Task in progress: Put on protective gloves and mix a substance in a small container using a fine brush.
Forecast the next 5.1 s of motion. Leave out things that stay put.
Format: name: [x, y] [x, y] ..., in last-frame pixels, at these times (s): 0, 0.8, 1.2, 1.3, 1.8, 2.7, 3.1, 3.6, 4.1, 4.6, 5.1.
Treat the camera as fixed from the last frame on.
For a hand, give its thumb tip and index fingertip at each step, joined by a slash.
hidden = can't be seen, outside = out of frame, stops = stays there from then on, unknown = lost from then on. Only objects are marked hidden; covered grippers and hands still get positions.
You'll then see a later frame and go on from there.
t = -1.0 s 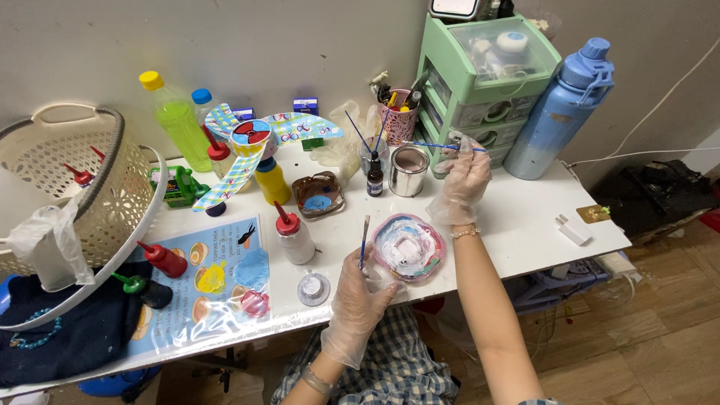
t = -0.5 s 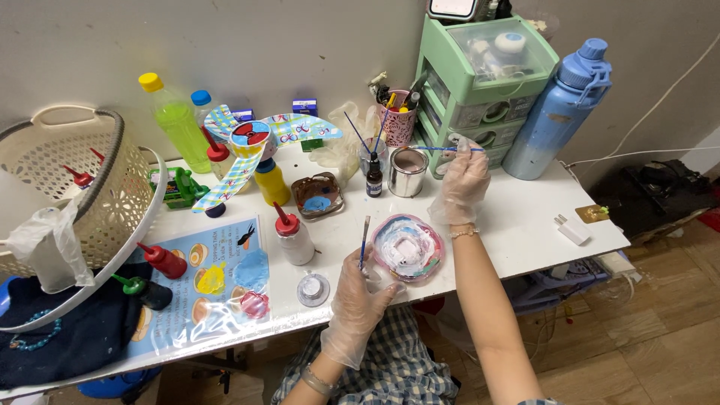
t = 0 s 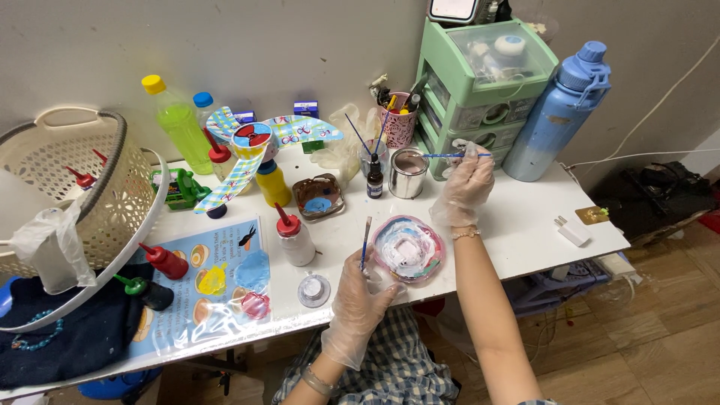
thin blue paintbrush: [452, 155] [430, 161] [426, 163] [426, 163] [425, 162] [424, 162] [432, 164] [424, 162] [450, 156] [457, 155] [460, 158]
right hand: [474, 148]/[463, 148] [436, 149]/[437, 154] [433, 154]/[438, 160] [432, 155]/[433, 159] [433, 153]/[434, 155] [430, 153]/[429, 155] [431, 153]/[432, 155] [436, 153]/[437, 159] [470, 140]/[464, 147] [475, 142]/[466, 147] [478, 140]/[469, 148]

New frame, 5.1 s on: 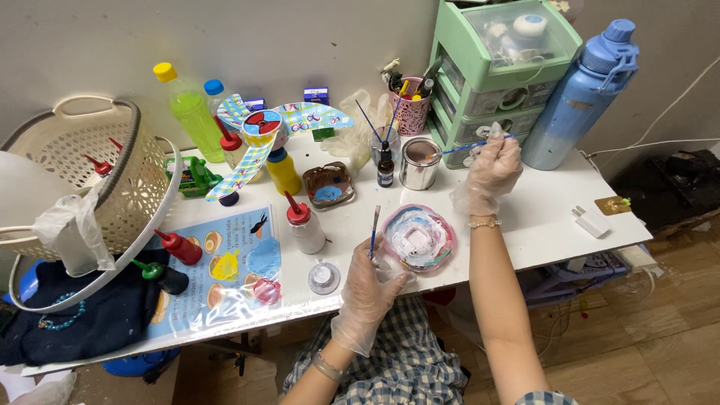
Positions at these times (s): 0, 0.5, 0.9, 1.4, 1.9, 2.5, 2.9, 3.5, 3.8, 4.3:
thin blue paintbrush: [472, 145] [477, 143] [479, 148] [475, 145] [479, 144] [477, 145] [448, 149] [436, 146] stops
right hand: [492, 126]/[483, 134] [502, 131]/[492, 131] [500, 131]/[492, 136] [498, 128]/[489, 136] [497, 125]/[491, 137] [496, 124]/[491, 136] [460, 132]/[462, 138] [442, 134]/[443, 143] [446, 137]/[443, 147] [444, 136]/[449, 148]

